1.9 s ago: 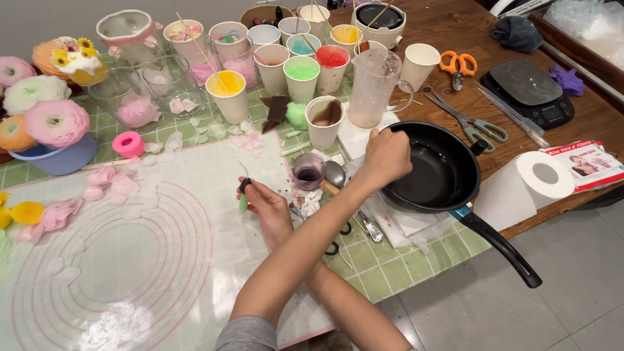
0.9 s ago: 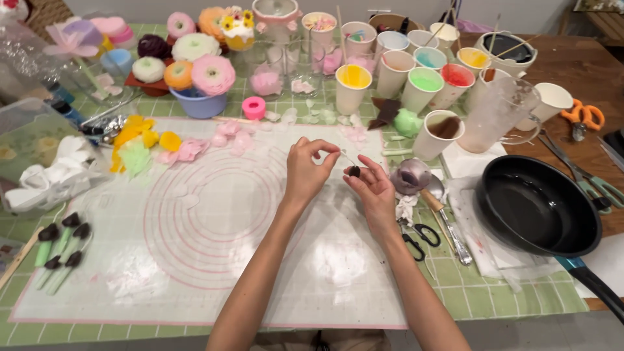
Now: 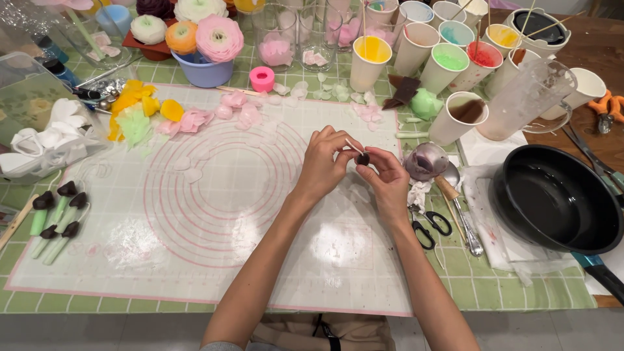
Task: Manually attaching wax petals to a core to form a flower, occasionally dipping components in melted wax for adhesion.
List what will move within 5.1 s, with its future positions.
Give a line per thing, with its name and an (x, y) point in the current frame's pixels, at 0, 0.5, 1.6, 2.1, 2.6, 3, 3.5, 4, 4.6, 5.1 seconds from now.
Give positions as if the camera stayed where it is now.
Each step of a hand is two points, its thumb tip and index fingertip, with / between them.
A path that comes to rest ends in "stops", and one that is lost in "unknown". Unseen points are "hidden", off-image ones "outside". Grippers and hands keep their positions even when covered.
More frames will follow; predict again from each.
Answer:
dark wax flower core with green stem and wick: (363, 160) (365, 160) (369, 161) (370, 160) (387, 155) (393, 156) (391, 156) (395, 157) (394, 157) (383, 153)
pale green wax petal: (357, 155) (359, 155) (364, 156) (366, 156) (385, 150) (389, 151) (390, 151) (395, 153) (396, 154) hidden
left hand: (356, 152)/(359, 153) (356, 153)/(361, 152) (359, 154)/(366, 150) (359, 153)/(365, 149) (367, 155)/(370, 143) (377, 162)/(378, 148) (376, 166)/(380, 152) (376, 166)/(380, 156) (372, 163)/(374, 151) (306, 95)/(309, 92)
right hand: (358, 170)/(366, 149) (361, 169)/(368, 151) (364, 168)/(373, 152) (363, 168)/(373, 152) (383, 162)/(394, 150) (386, 161)/(401, 150) (387, 162)/(397, 153) (388, 162)/(403, 152) (387, 161)/(405, 151) (379, 156)/(380, 148)

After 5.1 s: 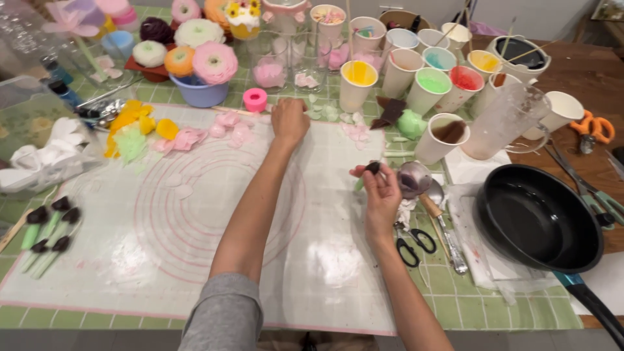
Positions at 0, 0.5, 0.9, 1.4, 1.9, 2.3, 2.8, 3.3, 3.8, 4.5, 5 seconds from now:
dark wax flower core with green stem and wick: (371, 170) (371, 169) (363, 170) (358, 173) (358, 173) (368, 169) (359, 172) (350, 176) (351, 177) (353, 178) (358, 179)
pale green wax petal: hidden hidden (419, 103) (554, 208) (541, 176) (528, 143) (350, 145) (351, 171) (352, 174) (354, 176) (361, 179)
left hand: (301, 114)/(304, 111) (305, 107)/(309, 106) (397, 100)/(414, 96) (523, 209)/(535, 210) (523, 205)/(521, 211) (515, 143)/(532, 137) (343, 150)/(348, 137) (344, 163)/(347, 154) (340, 168)/(345, 165) (342, 171)/(348, 167) (345, 176)/(351, 169)
right hand: (367, 173)/(369, 165) (386, 170)/(368, 165) (370, 173)/(362, 164) (361, 177)/(358, 169) (357, 179)/(359, 171) (366, 174)/(371, 164) (357, 179)/(364, 168) (347, 184)/(361, 159) (346, 185)/(359, 163) (349, 186)/(359, 172) (355, 185)/(365, 174)

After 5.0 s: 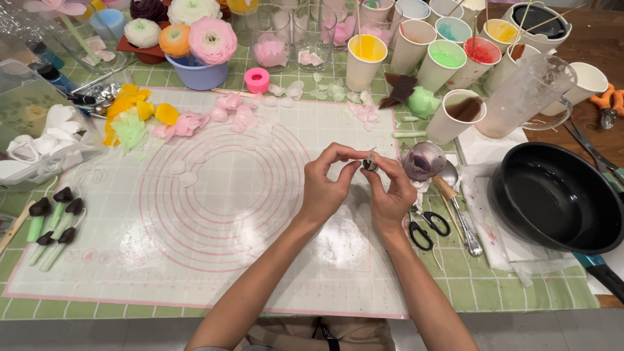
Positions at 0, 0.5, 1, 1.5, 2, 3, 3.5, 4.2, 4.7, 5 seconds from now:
dark wax flower core with green stem and wick: (369, 165) (370, 163) (366, 162) (358, 159) (359, 159) (369, 158) (380, 150) (379, 151) (378, 147) (373, 149)
pale green wax petal: (371, 165) (372, 163) (368, 162) (359, 158) (360, 158) (372, 158) (384, 150) (385, 151) hidden hidden
pale green wax petal: hidden hidden hidden hidden hidden hidden hidden hidden (540, 133) (575, 176)
left hand: (355, 163)/(362, 156) (368, 170)/(361, 156) (366, 168)/(359, 156) (362, 164)/(352, 153) (360, 163)/(352, 151) (356, 172)/(353, 154) (304, 89)/(307, 87) (321, 82)/(320, 80) (525, 129)/(548, 125) (544, 178)/(565, 172)
right hand: (365, 171)/(375, 159) (368, 168)/(378, 158) (367, 166)/(373, 158) (363, 167)/(366, 155) (360, 168)/(366, 151) (367, 164)/(375, 148) (374, 157)/(385, 142) (371, 155)/(385, 146) (381, 156)/(382, 141) (375, 155)/(376, 142)

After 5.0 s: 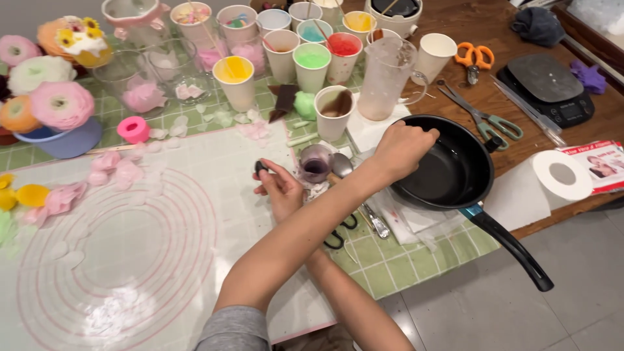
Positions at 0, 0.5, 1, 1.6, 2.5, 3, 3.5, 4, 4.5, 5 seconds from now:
dark wax flower core with green stem and wick: (260, 169) (257, 169) (264, 166) (246, 175) (236, 180) (236, 181) (239, 185) stops
pale green wax petal: (436, 142) (414, 134) (389, 124) (219, 164) (222, 179) (230, 180) (233, 183) (235, 186) stops
left hand: (414, 151)/(428, 141) (420, 154)/(421, 156) (385, 119)/(389, 112) (213, 159)/(214, 151) (213, 181)/(215, 172) (211, 181)/(215, 175) (215, 183)/(217, 177) (213, 186)/(216, 181) (215, 192)/(216, 181) (228, 203)/(207, 182)
right hand: (262, 174)/(263, 160) (260, 175)/(261, 159) (264, 172)/(269, 159) (247, 184)/(253, 168) (233, 192)/(237, 164) (235, 193)/(238, 171) (239, 193)/(243, 177) (240, 193)/(242, 178) (245, 191)/(247, 179) (249, 192)/(258, 179)

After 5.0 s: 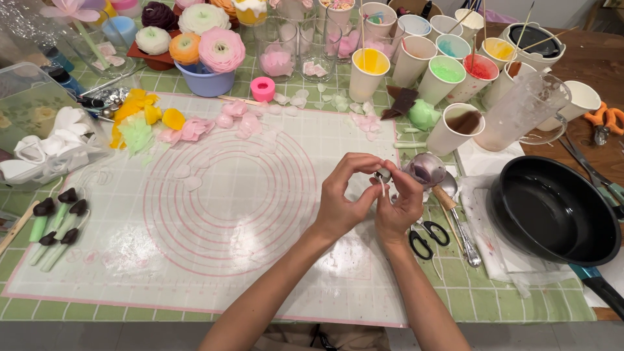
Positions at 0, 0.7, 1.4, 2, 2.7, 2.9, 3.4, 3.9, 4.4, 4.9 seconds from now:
dark wax flower core with green stem and wick: (383, 175) (386, 171) (384, 166) (385, 168) (377, 167) (377, 169) (363, 169) (364, 167) (393, 162) (376, 171)
pale green wax petal: hidden hidden hidden hidden (540, 176) (539, 181) (537, 192) (536, 201) (437, 107) (385, 157)
left hand: (381, 186)/(375, 162) (364, 165)/(358, 148) (323, 108)/(318, 103) (315, 103)/(316, 101) (534, 168)/(536, 166) (535, 198)/(540, 196) (522, 203)/(532, 201) (532, 187)/(534, 186) (432, 103)/(430, 96) (379, 156)/(381, 152)
right hand: (378, 182)/(395, 172) (380, 175)/(403, 156) (377, 171)/(386, 157) (379, 173)/(386, 159) (374, 173)/(374, 162) (377, 170)/(369, 163) (369, 170)/(358, 162) (364, 174)/(366, 162) (390, 170)/(400, 155) (372, 178)/(387, 158)

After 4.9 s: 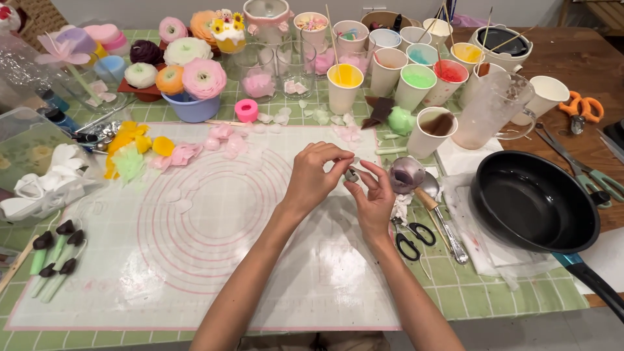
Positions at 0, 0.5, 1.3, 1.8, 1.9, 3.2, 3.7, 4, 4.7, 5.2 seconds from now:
dark wax flower core with green stem and wick: (351, 175) (348, 176) (347, 178) (352, 175) (352, 174) (349, 183) (354, 182) (352, 186) (362, 182) (361, 183)
pale green wax petal: (355, 162) (349, 171) (348, 175) (352, 172) (353, 172) (351, 179) (355, 179) (352, 183) (362, 180) (361, 180)
left hand: (349, 161)/(351, 157) (339, 167)/(343, 165) (338, 173)/(343, 167) (342, 173)/(346, 165) (342, 174)/(345, 165) (357, 189)/(346, 171) (357, 187)/(348, 177) (355, 187)/(347, 180) (355, 189)/(355, 181) (354, 189)/(353, 181)
right hand: (348, 183)/(361, 162) (344, 182)/(353, 161) (343, 184)/(349, 165) (346, 181)/(356, 159) (347, 182)/(355, 162) (353, 183)/(356, 168) (352, 184)/(364, 166) (350, 186)/(352, 170) (361, 188)/(368, 179) (357, 189)/(366, 179)

